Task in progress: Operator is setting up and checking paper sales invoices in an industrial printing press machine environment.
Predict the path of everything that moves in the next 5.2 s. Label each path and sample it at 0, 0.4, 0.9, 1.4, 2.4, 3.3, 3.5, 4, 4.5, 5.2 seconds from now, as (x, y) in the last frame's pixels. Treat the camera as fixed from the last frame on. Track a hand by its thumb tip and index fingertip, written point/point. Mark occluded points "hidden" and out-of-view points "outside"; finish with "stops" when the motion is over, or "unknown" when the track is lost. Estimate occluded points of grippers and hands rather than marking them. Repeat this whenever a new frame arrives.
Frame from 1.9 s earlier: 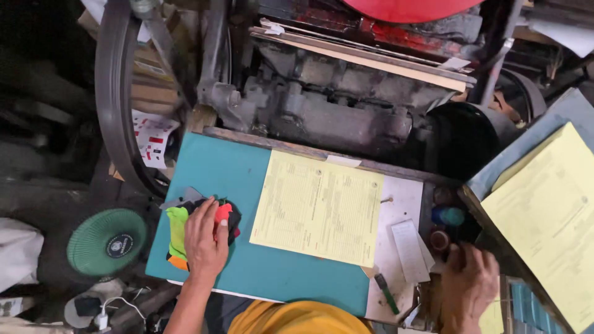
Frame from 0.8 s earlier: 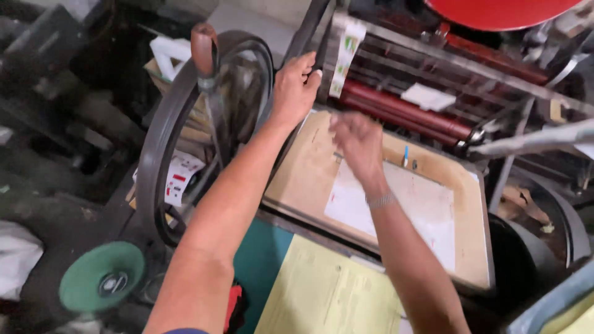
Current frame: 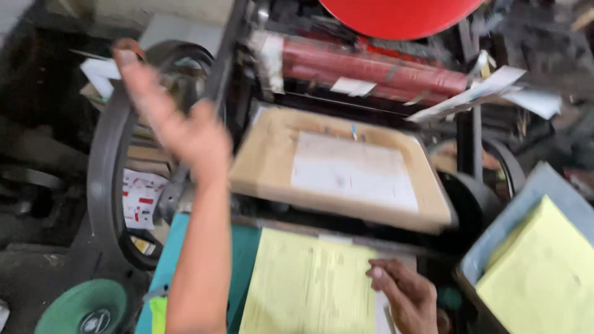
metal nail clipper: (390, 318) hidden hidden hidden (381, 85) outside stops
left hand: (209, 104)/(159, 68) (206, 248)/(201, 230) (274, 224)/(273, 209) (343, 140)/(346, 128) (354, 68)/(364, 44) (215, 299)/(209, 278) (231, 308)/(224, 285) (267, 322)/(253, 270) (277, 322)/(255, 276) outside/(256, 289)
right hand: (375, 267)/(373, 261) (391, 264)/(388, 254) (399, 206)/(395, 203) (375, 151)/(376, 151) (366, 85)/(373, 87) outside outside outside outside outside

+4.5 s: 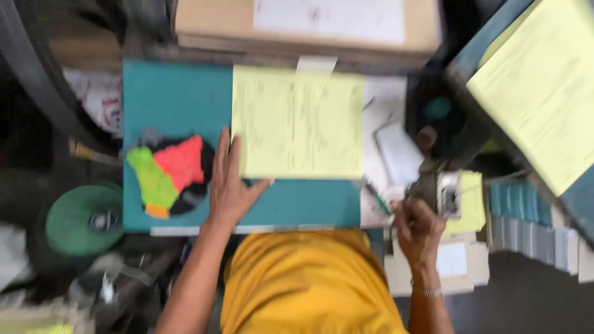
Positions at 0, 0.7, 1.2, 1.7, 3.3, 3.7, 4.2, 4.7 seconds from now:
yellow invoice sheet: (543, 93) (543, 93) (510, 126) (499, 121) (308, 122) stops
yellow invoice sheet: hidden hidden hidden hidden (507, 63) (513, 110) (503, 100) (494, 91)
left hand: (270, 179)/(235, 137) (275, 194)/(239, 148) (272, 188)/(238, 146) (269, 187)/(233, 146) outside (54, 149)/outside (140, 163)/(121, 154) (227, 113)/(219, 94)
right hand: (395, 201)/(399, 207) (406, 186)/(407, 184) (514, 179)/(521, 193) (521, 172)/(520, 173) (354, 49)/(347, 19) (485, 162)/(524, 154) unknown

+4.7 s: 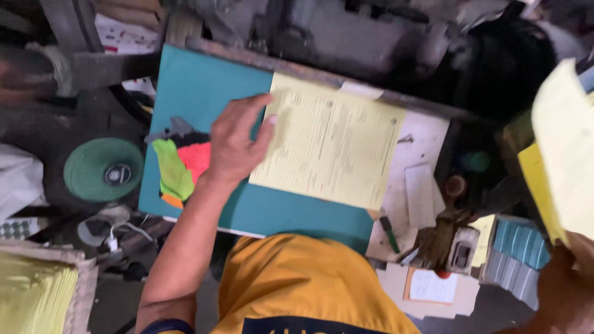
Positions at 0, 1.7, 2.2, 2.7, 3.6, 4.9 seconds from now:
green-handled ink knife: (387, 228) (387, 228) (387, 228) (387, 228) (414, 215) (417, 208)
right hand: (564, 256)/(556, 240) (445, 245)/(440, 249) (440, 245)/(440, 247) (437, 239)/(440, 241) (410, 218)/(418, 224) (409, 214)/(419, 219)

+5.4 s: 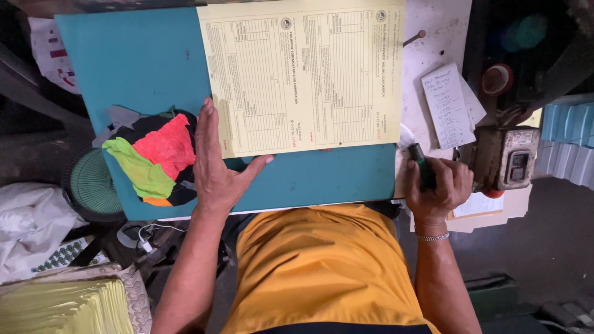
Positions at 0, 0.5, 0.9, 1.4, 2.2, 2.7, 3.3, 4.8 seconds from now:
multicolored patchwork rag: (153, 157) (153, 157) (153, 157) (153, 157) (153, 157) (153, 157) (153, 157) (239, 212)
green-handled ink knife: (417, 155) (418, 157) (418, 156) (420, 157) (425, 160) (424, 150) (488, 134) (542, 124)
left hand: (270, 157)/(210, 109) (268, 156)/(208, 108) (268, 157)/(208, 106) (266, 157)/(203, 108) (268, 156)/(202, 107) (260, 152)/(241, 124) (259, 150)/(222, 115) (169, 198)/(214, 157)
right hand: (415, 159)/(427, 160) (415, 160)/(427, 164) (416, 161)/(427, 164) (419, 167)/(431, 170) (423, 166)/(434, 168) (421, 156)/(434, 156) (486, 153)/(490, 164) (504, 157)/(365, 158)

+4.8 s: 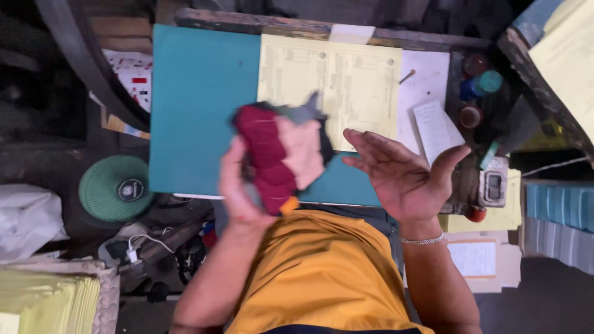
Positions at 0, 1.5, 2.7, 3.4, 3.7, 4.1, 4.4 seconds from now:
multicolored patchwork rag: (281, 156) (248, 156) (409, 128) (449, 186) (389, 173) (262, 197) (254, 178)
left hand: (234, 141)/(268, 123) (239, 145)/(243, 143) (326, 157)/(328, 114) (313, 161)/(304, 121) (317, 191)/(310, 156) (247, 181)/(255, 175) (241, 171)/(238, 153)
right hand: (462, 151)/(370, 140) (291, 227)/(264, 190) (405, 143)/(414, 119) (461, 196)/(452, 193) (394, 188)/(392, 174) (266, 206)/(291, 200) (275, 199)/(275, 189)

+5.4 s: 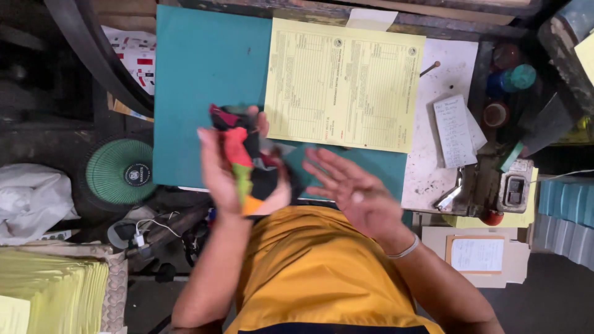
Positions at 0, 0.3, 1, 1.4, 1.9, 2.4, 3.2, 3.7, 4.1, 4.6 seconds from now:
multicolored patchwork rag: (245, 158) (283, 191) (259, 183) (204, 90) (198, 79) stops
left hand: (211, 136)/(239, 119) (296, 172)/(289, 169) (266, 169)/(268, 164) (233, 107)/(189, 67) (236, 109)/(216, 75) (237, 112)/(216, 80) (237, 96)/(214, 71) (235, 94)/(212, 68) (235, 96)/(214, 69) (266, 119)/(247, 87)
right hand: (348, 203)/(320, 153) (316, 261)/(281, 215) (325, 230)/(301, 199) (421, 181)/(423, 197) (406, 160)/(399, 173) (410, 177)/(402, 189) (394, 166)/(404, 191) (393, 163)/(402, 188) (390, 168)/(399, 193) (400, 166)/(403, 184)

